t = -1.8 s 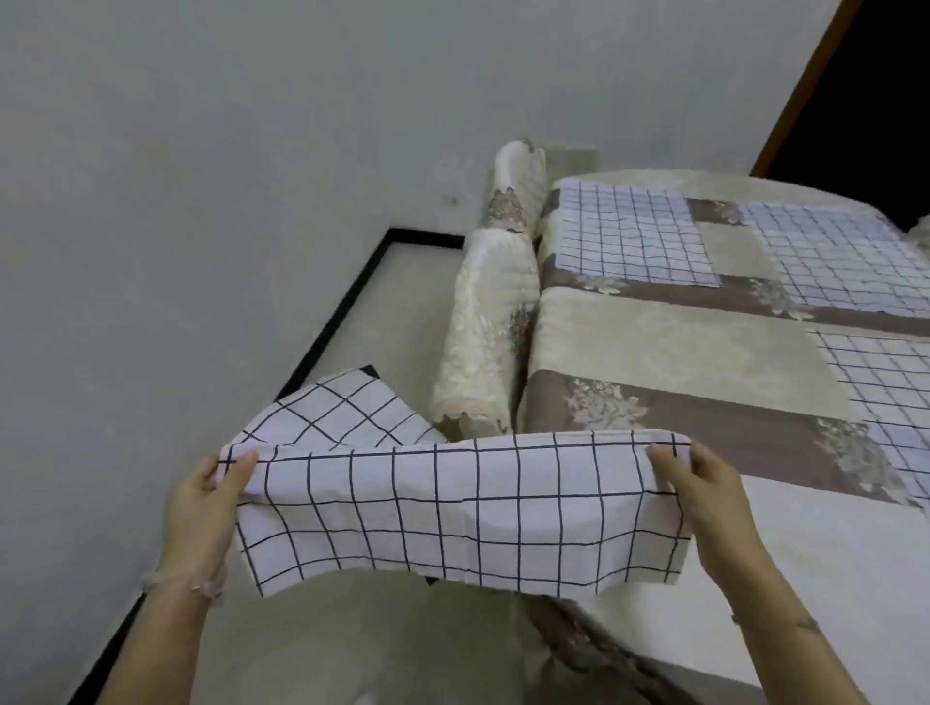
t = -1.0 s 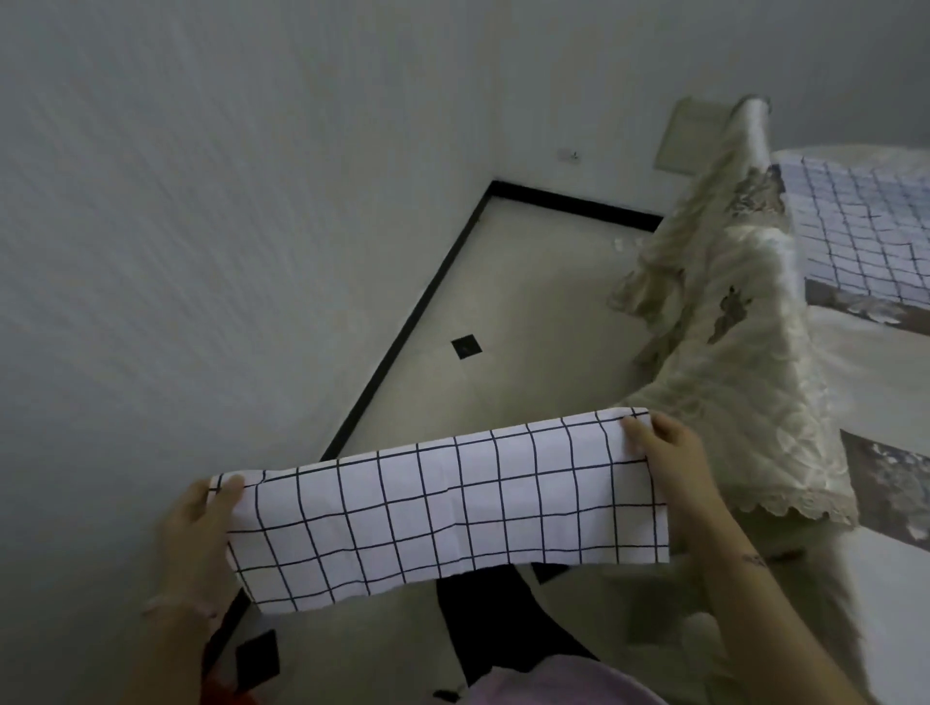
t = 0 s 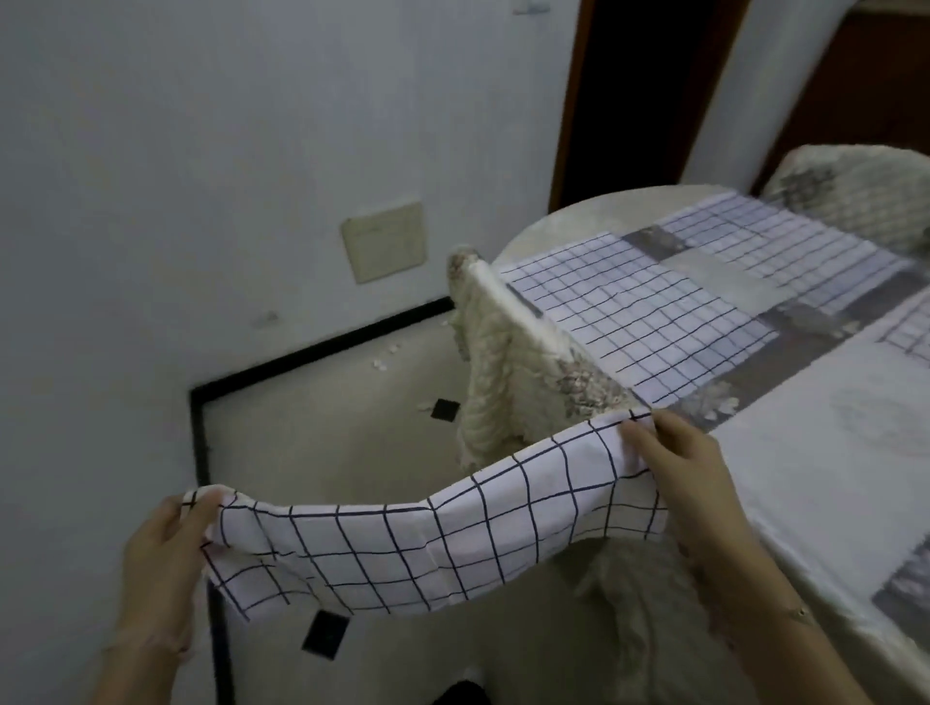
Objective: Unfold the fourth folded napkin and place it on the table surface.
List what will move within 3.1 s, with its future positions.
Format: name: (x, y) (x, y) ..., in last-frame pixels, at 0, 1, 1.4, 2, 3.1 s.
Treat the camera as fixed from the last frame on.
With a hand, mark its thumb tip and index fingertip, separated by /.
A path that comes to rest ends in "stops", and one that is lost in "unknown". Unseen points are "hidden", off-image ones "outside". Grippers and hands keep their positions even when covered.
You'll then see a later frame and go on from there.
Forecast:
white grid-patterned napkin: (436, 549) outside outside (925, 510) (911, 511)
left hand: (215, 492)/(227, 489) (861, 263)/(859, 263) (832, 345)/(819, 332) (789, 399)/(777, 400) (739, 396)/(746, 395)
right hand: (624, 424)/(627, 454) outside outside outside outside

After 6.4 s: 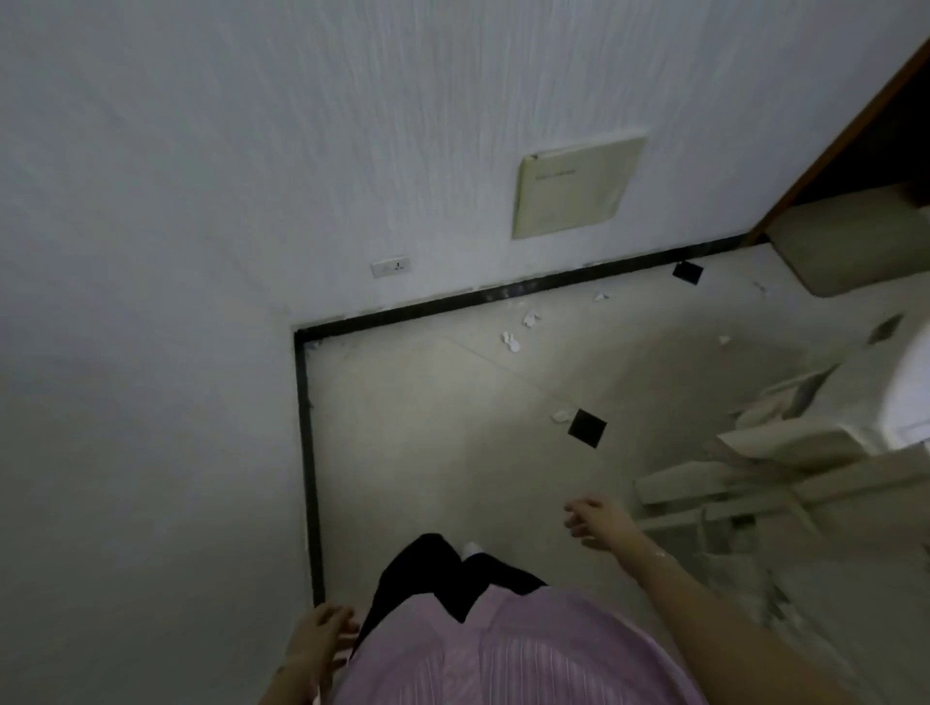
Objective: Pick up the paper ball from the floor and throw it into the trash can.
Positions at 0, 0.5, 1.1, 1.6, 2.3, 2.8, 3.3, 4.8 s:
crumpled white paper ball: (510, 342) (510, 342) (510, 342) (510, 347) (532, 304) (537, 242) (488, 318) outside
crumpled white paper ball: (562, 416) (562, 416) (562, 416) (563, 419) (586, 402) (630, 379) (395, 480) outside
left hand: (351, 620)/(356, 628) (357, 337)/(361, 343) (503, 308)/(506, 312) (509, 352)/(513, 339) (543, 299)/(542, 301) (552, 227)/(548, 227) (493, 312)/(484, 306) outside
right hand: (574, 510)/(567, 519) (556, 386)/(547, 389) (564, 397)/(557, 395) (554, 413)/(568, 416) (593, 385)/(590, 388) (635, 347)/(618, 352) (399, 459)/(395, 450) outside

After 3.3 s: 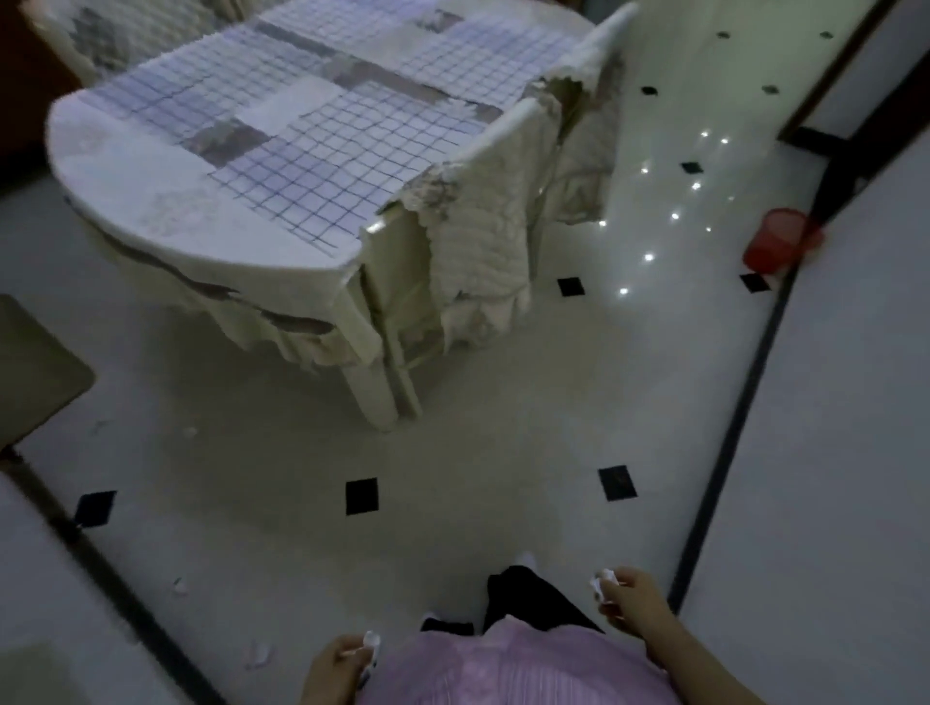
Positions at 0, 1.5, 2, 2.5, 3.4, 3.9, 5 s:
crumpled white paper ball: (371, 650) (681, 230) (718, 186) (745, 153) (772, 232) (772, 232) hidden
crumpled white paper ball: (602, 584) (790, 364) (834, 223) (845, 234) (786, 236) (786, 236) hidden
left hand: (379, 635)/(378, 654) (720, 193)/(722, 195) unknown
right hand: (601, 585)/(601, 596) (816, 318)/(807, 327) (869, 166)/(864, 167) (884, 172)/(873, 180) (835, 204)/(832, 204) (874, 146)/(879, 139) unknown

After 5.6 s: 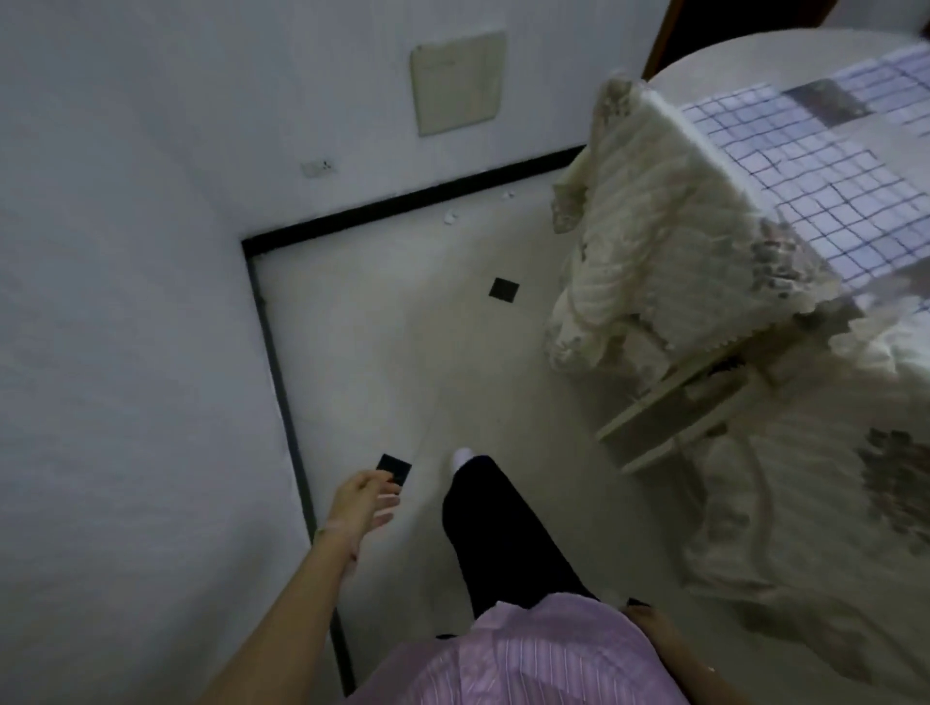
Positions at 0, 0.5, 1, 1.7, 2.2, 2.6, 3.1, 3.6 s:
crumpled white paper ball: (450, 218) (450, 218) (450, 218) (450, 218) (450, 218) (454, 219) (459, 187) (494, 61)
crumpled white paper ball: (509, 195) (509, 195) (509, 195) (509, 195) (509, 195) (507, 196) (517, 192) (555, 105)
right hand: (667, 684)/(666, 700) (503, 278)/(495, 282) (489, 196)/(482, 193) (535, 108)/(529, 113) (514, 160)/(512, 162) (504, 200)/(508, 195) (514, 191)/(514, 194) (554, 103)/(553, 113)

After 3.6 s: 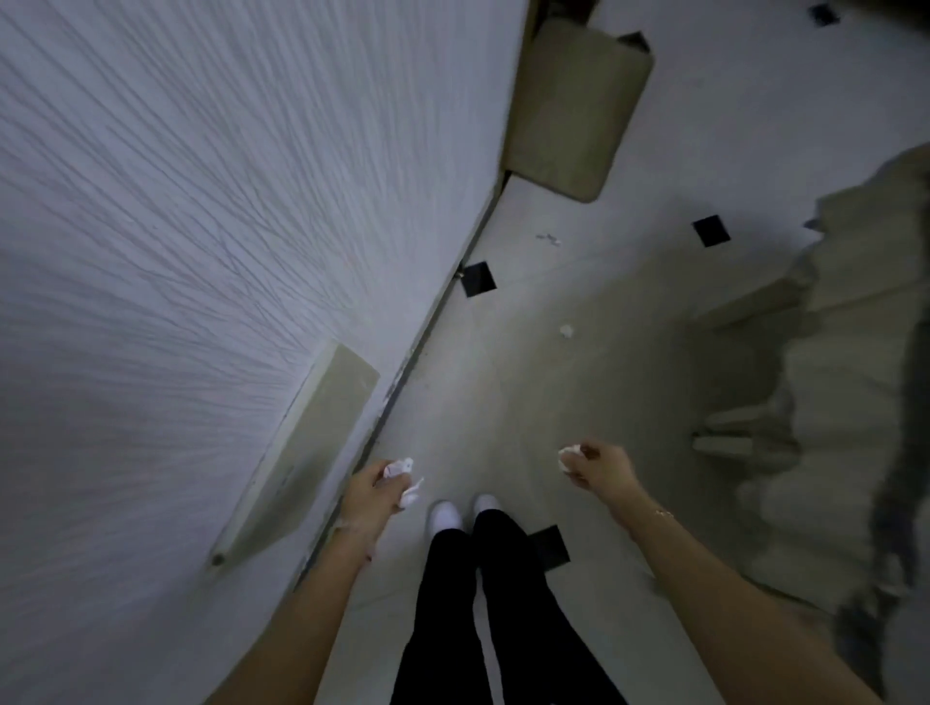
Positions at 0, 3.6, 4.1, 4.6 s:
crumpled white paper ball: (403, 480) outside outside outside
crumpled white paper ball: (568, 458) outside outside outside
left hand: (410, 479)/(410, 474) outside outside outside
right hand: (568, 462)/(573, 474) outside outside outside

